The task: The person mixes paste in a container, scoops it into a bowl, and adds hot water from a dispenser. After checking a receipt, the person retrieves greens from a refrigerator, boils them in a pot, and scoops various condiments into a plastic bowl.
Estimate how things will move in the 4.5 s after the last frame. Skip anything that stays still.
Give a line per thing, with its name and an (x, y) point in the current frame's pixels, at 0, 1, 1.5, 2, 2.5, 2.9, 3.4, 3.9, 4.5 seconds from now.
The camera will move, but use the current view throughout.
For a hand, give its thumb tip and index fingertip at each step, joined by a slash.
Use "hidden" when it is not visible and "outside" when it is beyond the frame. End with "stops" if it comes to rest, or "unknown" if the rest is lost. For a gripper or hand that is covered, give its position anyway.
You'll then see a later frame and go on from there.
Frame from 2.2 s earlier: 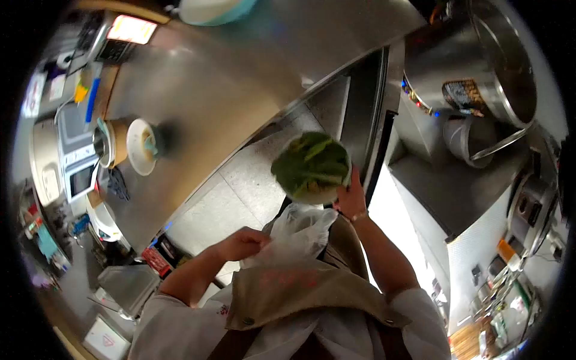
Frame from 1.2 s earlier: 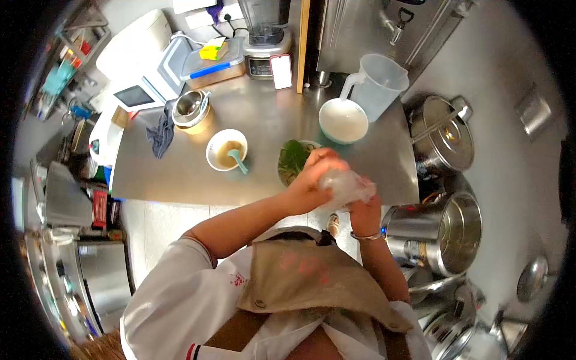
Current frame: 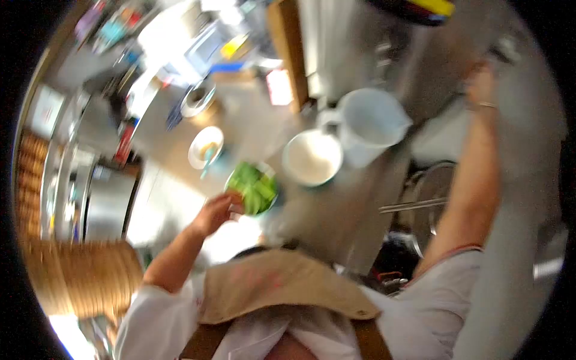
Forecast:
teal bowl with white interior: (252, 189) (250, 199) (293, 268) (344, 349) (357, 308) (441, 356) outside outside outside
bunch of leafy greens: (251, 187) (254, 190) (296, 230) (322, 282) (332, 238) (453, 271) (411, 344) (395, 355) (379, 337)
mesh strainer basket with hooked handle: (555, 249) (555, 249) (555, 249) (555, 249) (542, 251) (411, 334) (393, 337) (391, 337) (374, 328)
left hand: (228, 200)/(239, 197) (235, 201)/(244, 197) (260, 240)/(282, 237) (292, 305)/(319, 287) (292, 255)/(314, 238) (454, 277)/(458, 261) (424, 356)/(455, 336) outside/(444, 351) (371, 288)/(380, 267)
right hand: (477, 69)/(473, 69) (306, 268)/(315, 258) outside unknown

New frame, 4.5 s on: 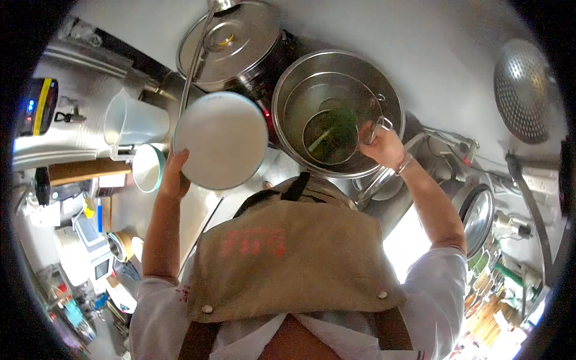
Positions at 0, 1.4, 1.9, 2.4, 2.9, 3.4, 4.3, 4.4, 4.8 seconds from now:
teal bowl with white interior: (220, 140) (196, 178) (191, 168) (187, 171) stops
bunch of leafy greens: (331, 135) (319, 134) (310, 147) hidden hidden hidden hidden hidden hidden
mesh strainer basket with hooked handle: (330, 138) (320, 135) (309, 150) hidden hidden hidden hidden hidden hidden
left hand: (185, 149)/(189, 132) (185, 199)/(193, 190) (188, 191)/(192, 182) (285, 248)/(293, 242) unknown
right hand: (361, 146)/(365, 137) (355, 142)/(348, 140) (357, 233)/(358, 219) unknown

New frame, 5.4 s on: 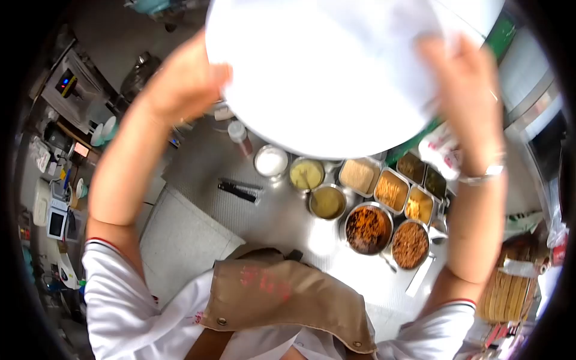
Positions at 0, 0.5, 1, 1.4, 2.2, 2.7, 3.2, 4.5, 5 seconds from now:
white plastic takeaway bowl: (324, 67) (218, 188) (217, 171) (226, 161) (228, 165) (236, 168) (252, 171) (227, 162) (231, 166)
small metal seasoning spoon: (311, 192) (305, 186) (290, 172) (265, 165) (277, 175) (298, 166) (311, 187) (280, 174) (302, 193)
left hand: (207, 67)/(271, 29) (190, 182)/(207, 186) (194, 165)/(201, 161) (208, 157)/(209, 151) (209, 158)/(209, 154) (214, 161)/(215, 157) (231, 163)/(231, 157) (201, 150)/(210, 155) (206, 155)/(216, 157)
right hand: (414, 49)/(405, 39) (311, 212)/(321, 210) (299, 187)/(300, 183) (278, 173)/(278, 173) (294, 183)/(289, 181) (308, 183)/(307, 179) (328, 197)/(322, 195) (292, 178)/(286, 177) (292, 209)/(298, 203)

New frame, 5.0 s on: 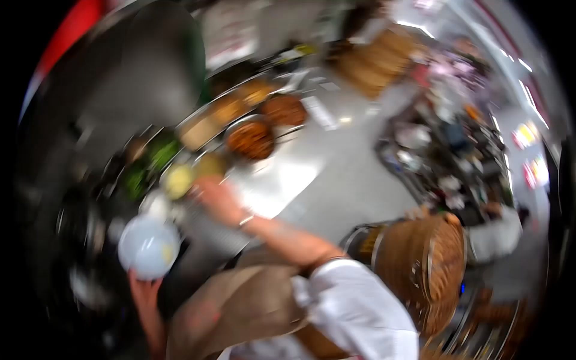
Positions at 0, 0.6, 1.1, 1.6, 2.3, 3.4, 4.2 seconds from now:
white plastic takeaway bowl: (148, 247) (195, 227) (210, 208) (209, 205) hidden (223, 209) (265, 185)
small metal seasoning spoon: (193, 183) (225, 167) (231, 163) (224, 165) (225, 163) (232, 172) (232, 172)
left hand: (130, 268)/(136, 260) (179, 245)/(173, 241) (197, 220)/(189, 224) (196, 217)/(188, 222) unknown
right hand: (203, 194)/(200, 186) (231, 166)/(230, 165) (247, 149)/(241, 154) (233, 158)/(230, 158) (239, 156)/(235, 158) (288, 144)/(287, 142) (301, 138)/(297, 140)

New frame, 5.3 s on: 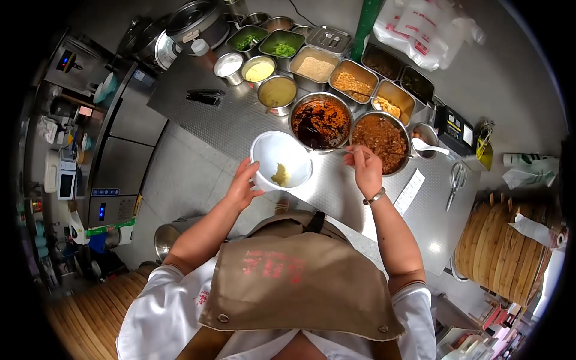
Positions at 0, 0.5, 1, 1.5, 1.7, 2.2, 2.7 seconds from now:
white plastic takeaway bowl: (281, 161) (276, 160) (273, 158) stops
long-handled metal chili spoon: (335, 150) (340, 145) (338, 152) (285, 173) (293, 173) (309, 174) (323, 146)
left hand: (257, 164)/(252, 160) (252, 160)/(251, 157) (249, 158)/(249, 155) (249, 157)/(250, 154) (249, 159)/(251, 153) (246, 160)/(249, 153) (244, 158)/(249, 150)
right hand: (357, 148)/(348, 151) (357, 148)/(350, 148) (364, 154)/(353, 154) (306, 205)/(302, 196) (313, 203)/(309, 196) (350, 192)/(339, 189) (332, 160)/(333, 155)

